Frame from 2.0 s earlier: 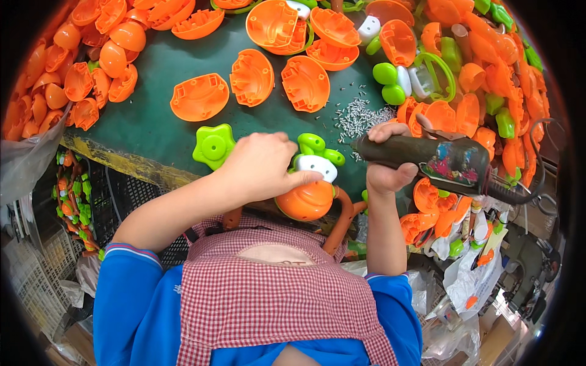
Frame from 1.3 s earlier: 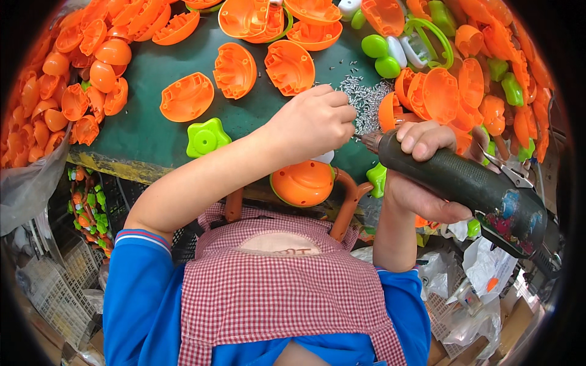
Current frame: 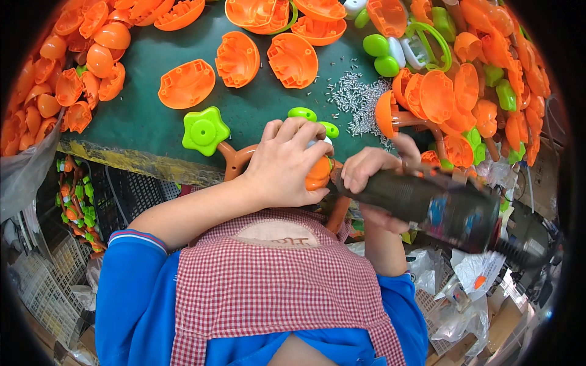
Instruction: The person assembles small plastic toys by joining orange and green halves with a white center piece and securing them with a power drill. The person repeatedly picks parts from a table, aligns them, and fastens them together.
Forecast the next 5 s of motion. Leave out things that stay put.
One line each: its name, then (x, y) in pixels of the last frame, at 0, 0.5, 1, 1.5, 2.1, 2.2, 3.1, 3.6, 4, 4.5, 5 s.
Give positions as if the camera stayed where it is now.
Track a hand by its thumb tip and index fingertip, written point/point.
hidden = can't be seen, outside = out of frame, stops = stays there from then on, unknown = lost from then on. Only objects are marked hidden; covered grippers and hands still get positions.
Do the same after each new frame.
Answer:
black electric screwdriver: (421, 203) (453, 195) (438, 230) (370, 281) (453, 184) (435, 126) (456, 139) (448, 141) (437, 140) (455, 115) (440, 92)
left hand: (319, 188)/(326, 154) (322, 163)/(330, 150) (308, 186)/(321, 164) (299, 192)/(319, 158) (306, 193)/(321, 156) (320, 172)/(330, 138) (332, 105)/(329, 100) (305, 122)/(308, 114) (297, 127)/(302, 121) (299, 122)/(303, 120) (286, 132)/(282, 125)
right hand: (403, 247)/(403, 136) (462, 245)/(470, 138) (443, 293)/(476, 164) (348, 298)/(344, 211) (456, 239)/(461, 103) (425, 149)/(409, 81) (422, 130)/(430, 101) (420, 159)/(432, 120) (405, 166)/(426, 113) (460, 164)/(441, 93) (405, 131)/(403, 91)

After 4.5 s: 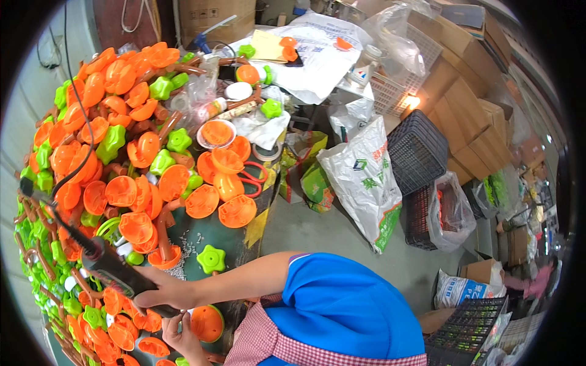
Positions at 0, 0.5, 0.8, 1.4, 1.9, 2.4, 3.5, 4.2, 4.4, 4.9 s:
black electric screwdriver: (124, 274) (121, 278) (142, 319) (153, 341) (138, 341) (177, 220) (180, 181) (187, 176) (156, 221) (156, 221)
assembled orange toy with brown branches: (206, 323) (206, 323) (207, 324) (205, 304) (204, 317) (194, 339) outside hidden hidden hidden
pile of small silver screws: (186, 252) (186, 252) (186, 252) (186, 252) (186, 252) (186, 252) (186, 252) (186, 252) (171, 265) (157, 291)
left hand: (186, 317)/(183, 317) (192, 327)/(186, 331) (225, 328)/(178, 322) (221, 323)/(205, 324) (213, 322)/(195, 322) (205, 349)/(186, 339) outside (261, 252)/(235, 229) (226, 247)/(201, 230) (217, 333)/(178, 340)
right hand: (133, 303)/(119, 287) (143, 314)/(130, 305) (160, 312)/(124, 299) (179, 354)/(155, 340) (160, 351)/(151, 347) (208, 188)/(171, 213) (188, 169)/(179, 193) (187, 183)/(185, 166) (205, 223)/(199, 202) (201, 252)/(189, 237)

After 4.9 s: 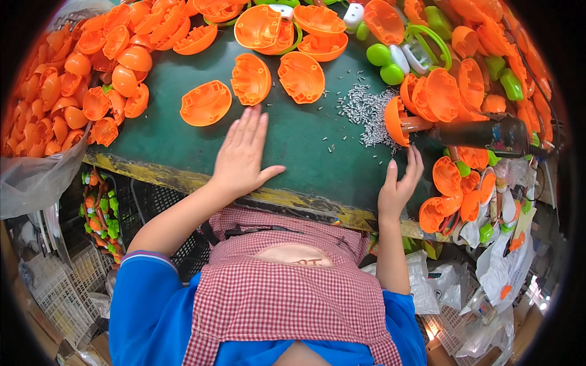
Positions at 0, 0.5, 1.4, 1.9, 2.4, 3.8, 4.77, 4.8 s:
black electric screwdriver: (481, 135) (481, 135) (481, 135) (481, 135) (481, 135) (484, 179) (479, 168) (479, 168)
orange half shell: (301, 77) (326, 79) (330, 57) stops
pile of small silver screws: (368, 112) (368, 112) (378, 126) (382, 123) (378, 117) stops
left hand: (279, 166)/(262, 111) (310, 93)/(306, 49) (374, 138)/(380, 95) (377, 157)/(376, 99) (309, 154)/(323, 117) (349, 177)/(372, 138) (313, 162)/(325, 146) (313, 158)/(325, 141)
right hand: (393, 161)/(409, 146) (332, 121)/(341, 90) (382, 49)/(383, 35) (396, 168)/(394, 160) (433, 175)/(456, 169) (458, 169)/(469, 162) (459, 162)/(473, 155) (459, 162)/(473, 155)

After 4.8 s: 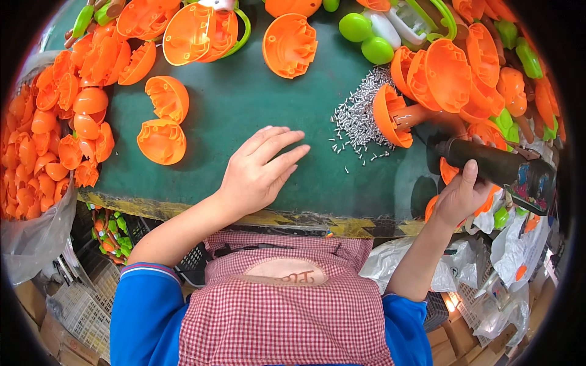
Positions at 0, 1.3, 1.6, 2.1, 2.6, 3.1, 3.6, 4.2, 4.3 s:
black electric screwdriver: (496, 167) (501, 166) (508, 165) (511, 170) stops
pile of small silver screws: (361, 115) (361, 115) (376, 129) (362, 119) stops
left hand: (293, 168)/(303, 148) (319, 174)/(319, 102) (367, 160)/(367, 87) (295, 192)/(284, 188) (260, 115)/(286, 81) unknown
right hand: (472, 156)/(488, 145) (467, 154)/(488, 141) (462, 148)/(478, 138) (423, 213)/(436, 211) (414, 192)/(419, 187) (396, 185)/(399, 180) (390, 180)/(392, 175) (405, 184)/(409, 179) (437, 198)/(442, 194)

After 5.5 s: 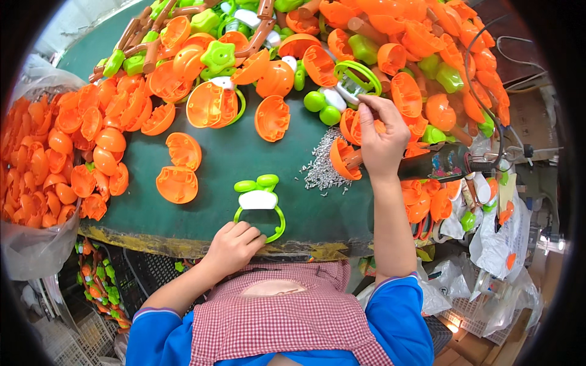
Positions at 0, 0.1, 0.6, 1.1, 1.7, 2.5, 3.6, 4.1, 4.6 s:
green ring with white piece and leaves: (258, 208) (258, 207) (259, 204) (262, 200) (271, 221) (267, 215) (281, 213) (293, 197) (289, 197)
brown branch with green flower: hidden hidden hidden hidden (468, 178) (350, 223) (334, 221) stops
brown branch with green flower: hidden hidden hidden hidden hidden hidden hidden (135, 57) (122, 32)
left hand: (258, 245)/(261, 239) (254, 246)/(259, 239) (257, 243)/(262, 235) (260, 239)/(265, 232) (244, 254)/(241, 243) (262, 257)/(267, 249) (271, 254)/(271, 250) (180, 97)/(184, 82) (140, 44)/(140, 23)
right hand: (362, 104)/(362, 96) (359, 119)/(360, 111) (470, 189)/(470, 184) (455, 130)/(457, 123) (458, 186)/(467, 179) (338, 240)/(346, 223) (337, 240)/(356, 214) (294, 236)/(288, 227) (286, 237)/(282, 228)

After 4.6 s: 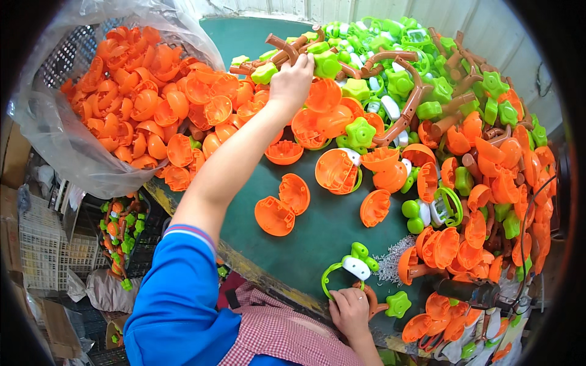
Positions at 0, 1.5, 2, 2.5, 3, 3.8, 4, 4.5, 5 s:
green ring with white piece and leaves: (351, 272) (347, 289) (340, 291) (342, 292) (353, 283) (350, 278) (346, 281) (349, 279) (343, 282)
brown branch with green flower: (293, 53) (288, 274) (285, 271) (287, 272) (303, 269) (310, 282) stops
orange half shell: (334, 170) (334, 170) (334, 170) (334, 170) (334, 170) (363, 303) (380, 315) (328, 316) (336, 296)
left hand: (301, 74)/(310, 55) (300, 269)/(301, 266) (301, 268)/(299, 261) (302, 275)/(301, 265) (297, 268)/(296, 254) (330, 318)/(339, 310) (346, 274)/(337, 254) (364, 268)/(349, 280) (358, 277)/(351, 273)
right hand: (330, 301)/(332, 293) (332, 322)/(332, 318) (329, 322)/(328, 317) (329, 324)/(329, 319) (334, 311)/(335, 305) (367, 305)/(373, 291) (386, 317)/(387, 307) (334, 319)/(329, 305) (345, 308)/(339, 293)

